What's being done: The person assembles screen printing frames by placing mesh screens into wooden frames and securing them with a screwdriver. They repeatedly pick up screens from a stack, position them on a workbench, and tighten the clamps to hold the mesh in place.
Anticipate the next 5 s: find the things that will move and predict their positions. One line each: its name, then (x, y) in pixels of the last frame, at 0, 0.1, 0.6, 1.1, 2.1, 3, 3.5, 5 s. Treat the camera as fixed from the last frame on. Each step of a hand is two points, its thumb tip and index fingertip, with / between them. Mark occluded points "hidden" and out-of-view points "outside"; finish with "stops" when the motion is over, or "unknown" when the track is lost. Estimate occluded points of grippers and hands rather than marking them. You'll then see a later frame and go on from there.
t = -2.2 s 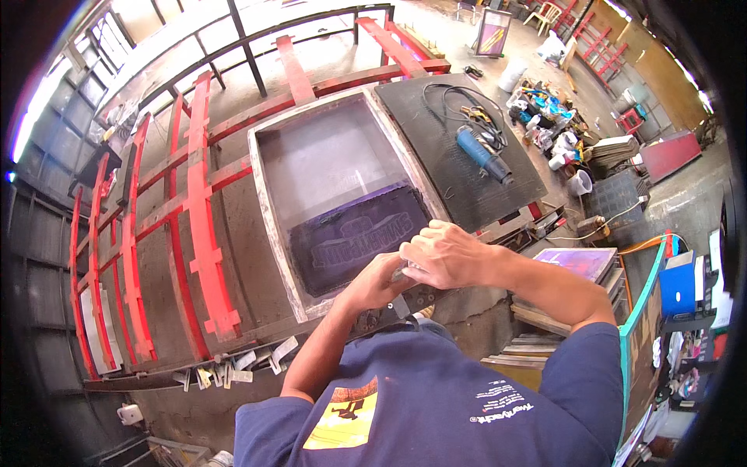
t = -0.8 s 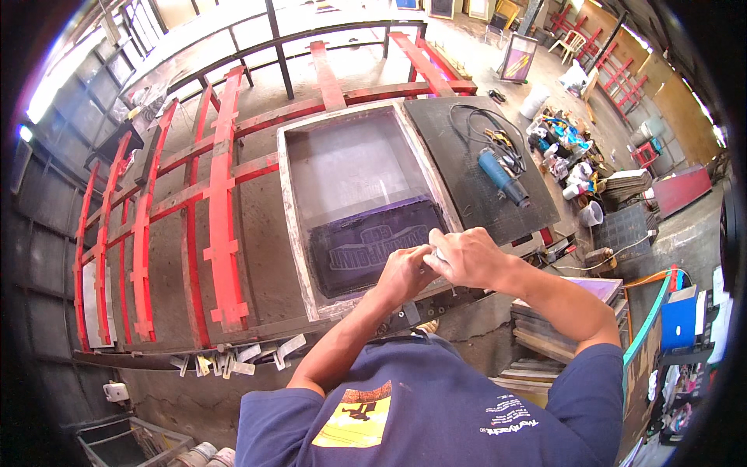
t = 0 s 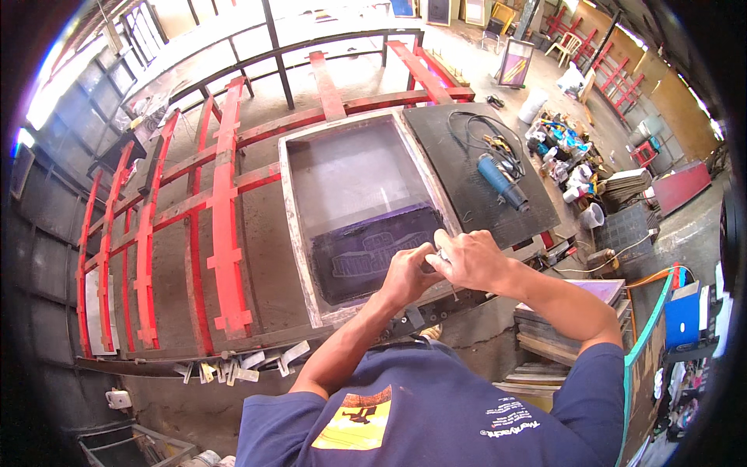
red and white screwdriver: (441, 255) (438, 268) (430, 270) (433, 260) (443, 260) (495, 304) (478, 317) (487, 313)
metal T-shaped bracket: (414, 318) (414, 318) (414, 318) (414, 318) (414, 318) (425, 305) (421, 317) (420, 331)
left hand: (438, 271)/(435, 257) (445, 280)/(445, 265) (430, 286)/(431, 273) (438, 275)/(435, 261) (445, 276)/(442, 255) (421, 307)/(419, 302) (418, 320)/(415, 317) (418, 318)/(414, 314)
right hand: (435, 264)/(448, 248) (436, 273)/(441, 253) (429, 277)/(434, 259) (439, 270)/(446, 252) (435, 271)/(444, 250) (518, 296)/(524, 292) (496, 310)/(500, 307) (512, 309)/(514, 306)

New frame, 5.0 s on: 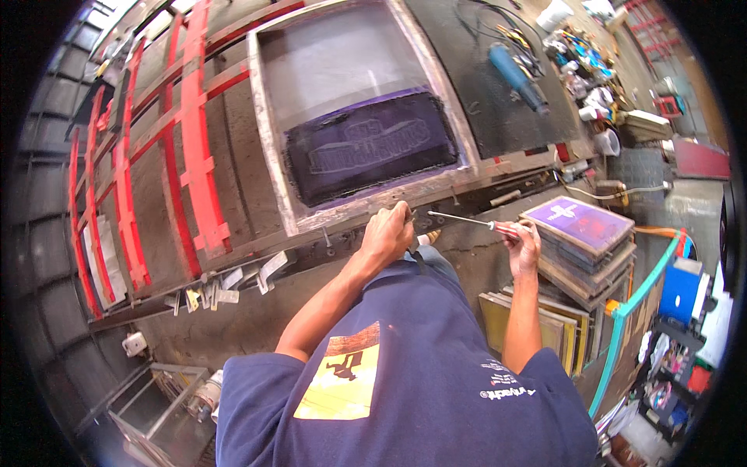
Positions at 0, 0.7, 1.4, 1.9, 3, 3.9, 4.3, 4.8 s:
red and white screwdriver: (490, 224) (484, 221) (456, 218) (463, 199) stops
screen frame with dark purple lettered stencil: (356, 107) (356, 107) (356, 107) (354, 98) (651, 190) (586, 203) (588, 225) (586, 221)
metal T-shaped bracket: (412, 239) (231, 285) hidden hidden hidden hidden hidden hidden
left hand: (410, 223)/(406, 218) (212, 290)/(210, 285) (222, 232)/(208, 230) (263, 168)/(271, 190) (700, 179)/(698, 177) (620, 194)/(616, 190) (619, 217)/(613, 216) (534, 219)/(527, 211)
right hand: (519, 226)/(521, 222) (509, 214)/(507, 209) (476, 210)/(480, 212) (459, 127)/(459, 141) (597, 247)/(586, 237) (562, 228)/(560, 220) (565, 252)/(559, 239) (473, 306)/(471, 310)

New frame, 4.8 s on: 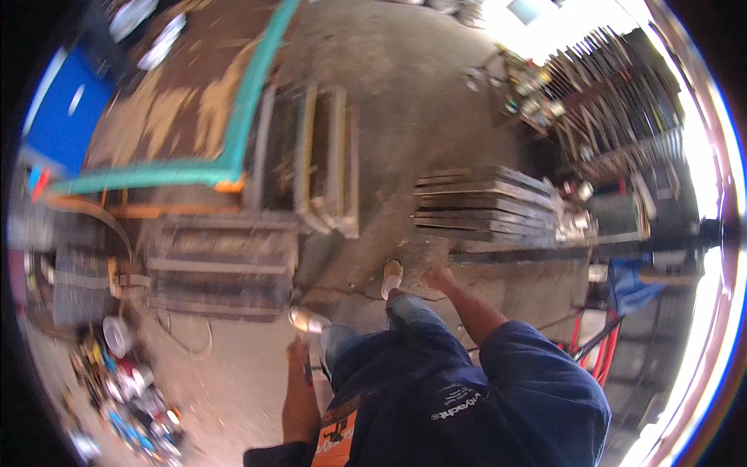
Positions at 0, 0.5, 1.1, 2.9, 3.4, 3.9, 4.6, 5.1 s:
screen frame with two purple patches and taped logos: hidden (510, 178) (512, 177) (570, 430) outside outside (479, 443) (481, 441)
metal T-shaped bracket: hidden hidden hidden (441, 335) (439, 422) (482, 394) (460, 386) (472, 382)
left hand: (299, 333)/(300, 338) (358, 252)/(348, 256) (507, 190)/(506, 179) (581, 418)/(570, 445) outside (549, 434)/(547, 431) (534, 417)/(527, 405) (540, 414)/(532, 403)
right hand: (422, 283)/(421, 276) (468, 254)/(465, 251) (512, 242)/(507, 243) (426, 305)/(376, 304) outside outside (444, 464)/(427, 461) (448, 456)/(432, 460)

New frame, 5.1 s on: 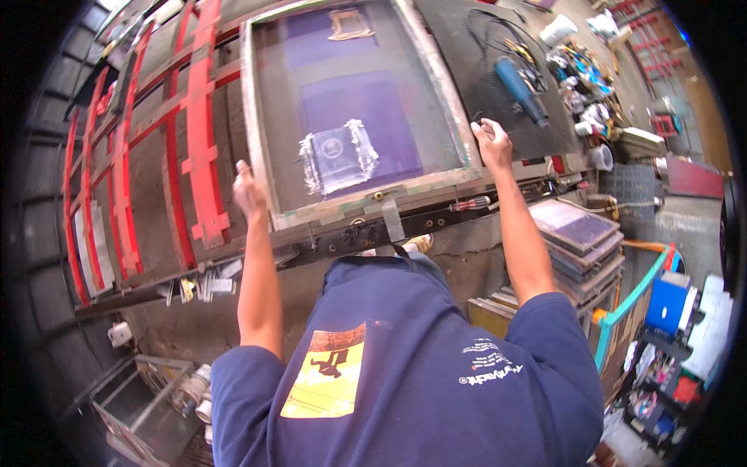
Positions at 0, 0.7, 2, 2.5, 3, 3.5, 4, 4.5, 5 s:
red and white screwdriver: (467, 204) (463, 208) (411, 168) (425, 173) (406, 202) (413, 201) (421, 192) (426, 197) (403, 170)
left hand: (238, 163)/(254, 183) (423, 223)/(428, 208) (396, 189)/(397, 184) (406, 198)/(409, 192) (370, 238)/(368, 235) (374, 230)/(370, 231) (378, 226)/(379, 224) (384, 220)/(373, 222) (403, 187)/(405, 194)
right hand: (474, 126)/(484, 121) (469, 214)/(481, 198) (410, 164)/(421, 142) (427, 168)/(441, 146) (414, 194)/(425, 178) (438, 190)/(444, 177) (450, 184)/(458, 172) (451, 188)/(456, 173) (410, 168)/(417, 139)

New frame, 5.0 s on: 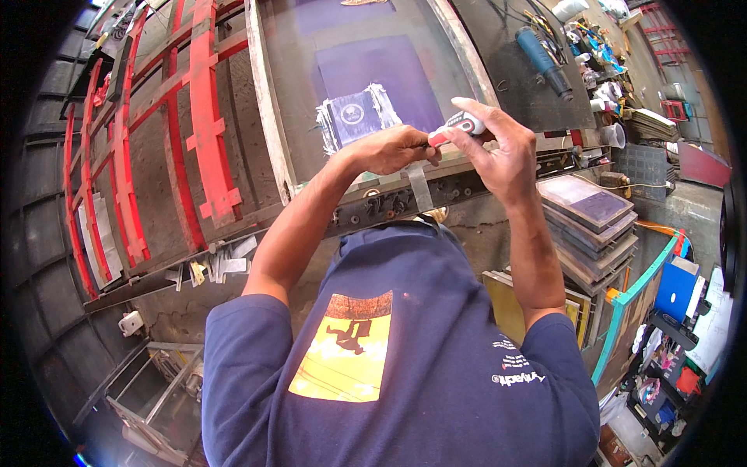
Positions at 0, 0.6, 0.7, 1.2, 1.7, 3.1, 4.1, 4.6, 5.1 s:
red and white screwdriver: (448, 132) (447, 139) (442, 142) (422, 153) (421, 155) (423, 150) (413, 156) (436, 155) (444, 143)
left hand: (434, 154)/(435, 161) (422, 161)/(430, 152) (398, 144)/(409, 120) (424, 169)/(431, 147) (432, 159)/(428, 139) (422, 167)/(421, 148) (422, 165)/(423, 142) (435, 171)/(431, 145) (436, 170)/(440, 130)
right hand: (450, 132)/(458, 101) (425, 147)/(449, 124) (423, 148)/(453, 134) (433, 169)/(426, 139) (422, 168)/(426, 142) (428, 166)/(432, 135) (418, 167)/(421, 139) (439, 169)/(447, 140) (443, 147)/(436, 122)

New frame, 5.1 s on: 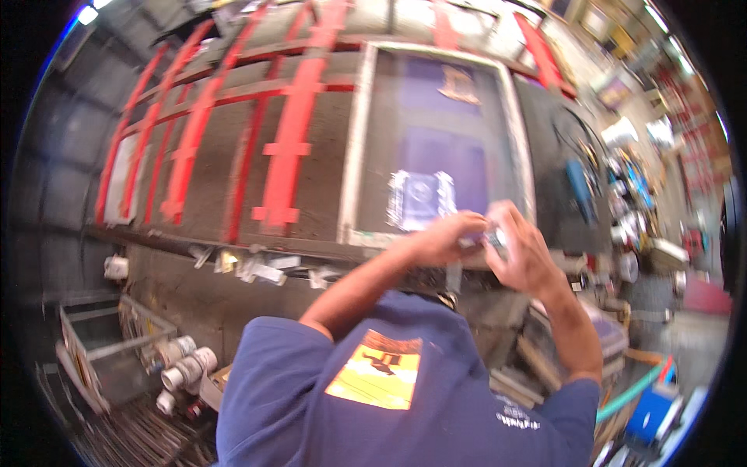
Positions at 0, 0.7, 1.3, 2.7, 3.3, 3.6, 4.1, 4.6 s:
red and white screwdriver: (493, 237) (497, 239) (506, 250) (459, 282) (449, 287) (449, 284) (452, 290) (478, 291)
metal T-shaped bracket: (453, 278) (453, 278) (447, 275) (392, 280) (413, 283) (390, 277) (331, 272) (337, 272)
left hand: (475, 257)/(487, 226) (442, 256)/(445, 239) (449, 266)/(439, 269) (396, 291)/(384, 270) (412, 288)/(406, 270) (383, 281)/(382, 277) (327, 270)/(328, 273) (430, 285)/(427, 279)
right hand: (491, 240)/(492, 220) (496, 241)/(506, 224) (506, 258)/(517, 242) (473, 291)/(459, 277) (464, 297)/(448, 281) (468, 296)/(453, 281) (466, 300)/(452, 285) (489, 303)/(477, 287)

